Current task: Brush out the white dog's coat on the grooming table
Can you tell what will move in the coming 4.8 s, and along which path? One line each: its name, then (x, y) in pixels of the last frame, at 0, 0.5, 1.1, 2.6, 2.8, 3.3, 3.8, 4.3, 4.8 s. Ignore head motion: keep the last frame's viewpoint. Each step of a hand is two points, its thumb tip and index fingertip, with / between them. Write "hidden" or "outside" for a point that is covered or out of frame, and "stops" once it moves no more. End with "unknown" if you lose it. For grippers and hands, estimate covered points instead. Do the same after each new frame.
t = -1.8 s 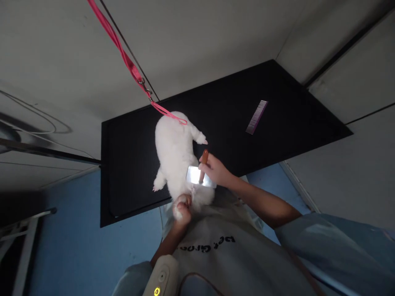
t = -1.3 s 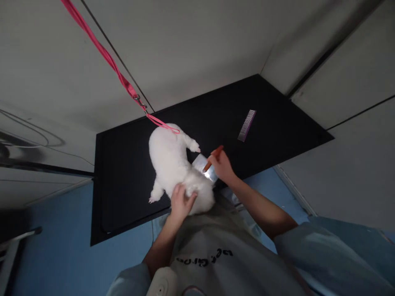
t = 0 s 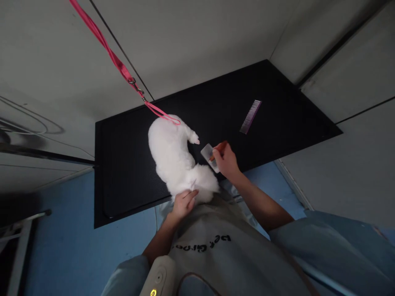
slicker brush with wooden handle: (212, 156) (211, 164) (210, 156) (181, 153) (176, 170) (173, 172) (167, 166) (172, 148) (166, 160)
fluffy white dog: (175, 160) (175, 161) (176, 160) (168, 165) (166, 165) (166, 163) (167, 162) (167, 165) (168, 166)
left hand: (192, 197)/(198, 192) (193, 196)/(195, 196) (192, 199)/(195, 196) (194, 200)/(189, 206) (188, 203)/(186, 208) (169, 191)/(166, 183) (173, 194)/(171, 185) (172, 192)/(168, 183) (173, 193)/(171, 185)
right hand: (210, 157)/(210, 155) (213, 158)/(213, 155) (210, 154)/(210, 153) (183, 158)/(183, 154) (179, 167)/(179, 164) (175, 162)/(175, 159) (169, 161)/(170, 158) (171, 159)/(172, 156) (167, 165)/(168, 163)

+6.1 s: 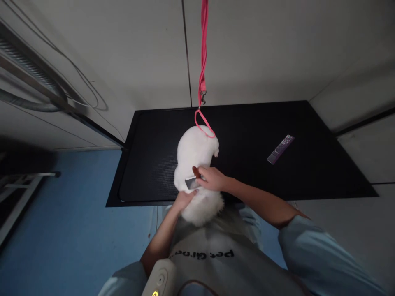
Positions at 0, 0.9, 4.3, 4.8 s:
slicker brush with wooden handle: (194, 179) (195, 170) (288, 219) (256, 205)
fluffy white dog: (196, 169) hidden hidden (244, 168)
right hand: (200, 172)/(200, 170) (198, 169)/(199, 167) (258, 224)/(259, 225) (244, 215)/(242, 211)

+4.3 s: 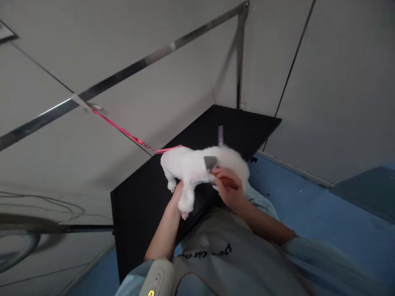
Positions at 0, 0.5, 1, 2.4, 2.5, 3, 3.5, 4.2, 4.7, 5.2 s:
slicker brush with wooden handle: (216, 169) (205, 176) hidden (197, 190) (195, 164) (195, 173) (191, 190) (197, 171) (203, 180) (215, 155)
fluffy white dog: hidden (196, 164) (196, 162) (187, 156) (186, 155) (187, 159) (188, 163) (187, 159) (194, 162) (195, 161)

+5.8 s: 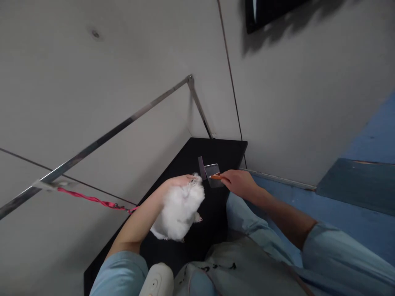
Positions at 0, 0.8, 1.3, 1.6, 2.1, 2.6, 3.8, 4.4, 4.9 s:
slicker brush with wooden handle: (214, 176) (198, 192) (203, 184) (189, 209) (180, 215) (179, 229) (179, 222) (183, 221) (180, 247)
fluffy white dog: (178, 210) (176, 212) (176, 212) (170, 214) (162, 214) (167, 209) hidden (163, 213) (165, 221)
left hand: (197, 188)/(199, 184) (200, 187)/(198, 189) (191, 182)/(188, 187) (184, 184)/(183, 193) (175, 187)/(172, 196) (174, 181)/(171, 188) unknown
right hand: (216, 181)/(214, 181) (212, 190)/(213, 191) (208, 188)/(207, 189) (190, 215)/(192, 219) (182, 233)/(186, 234) (181, 236)/(186, 239) (183, 247)/(187, 247) (185, 243)/(188, 246) (179, 251)/(187, 250)

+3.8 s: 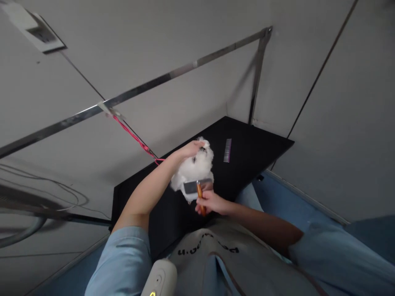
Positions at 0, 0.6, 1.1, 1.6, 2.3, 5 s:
slicker brush with wooden handle: (199, 189) (203, 191) (196, 209) (197, 185) (197, 193) (243, 159)
purple metal comb: (228, 150) (228, 150) (228, 150) (228, 150) (228, 150) (213, 155)
right hand: (196, 210)/(199, 212) (197, 208)/(199, 211) (193, 211)/(199, 214) (195, 203)/(198, 205) (202, 206)/(203, 210) (215, 162)/(214, 158)

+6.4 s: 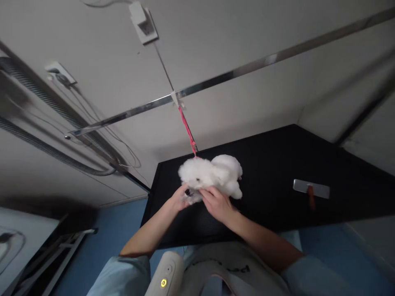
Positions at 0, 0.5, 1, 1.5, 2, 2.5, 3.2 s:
purple metal comb: (197, 190) (204, 196) (226, 188) (210, 196) (205, 208) (206, 205) (214, 203)
fluffy white dog: (211, 174) (215, 179) (211, 181) (210, 181) (209, 181) (212, 185) (214, 186)
left hand: (195, 183)/(200, 184) (199, 188)/(204, 187) (198, 190)/(204, 188) (194, 193)/(199, 191) (191, 186)/(193, 187) (192, 194)/(198, 195) (191, 196)/(199, 195)
right hand: (209, 196)/(203, 192) (216, 200)/(210, 194) (222, 200)/(216, 192) (216, 202)/(210, 197) (211, 213)/(206, 210) (219, 214)/(213, 210) (224, 215)/(218, 208)

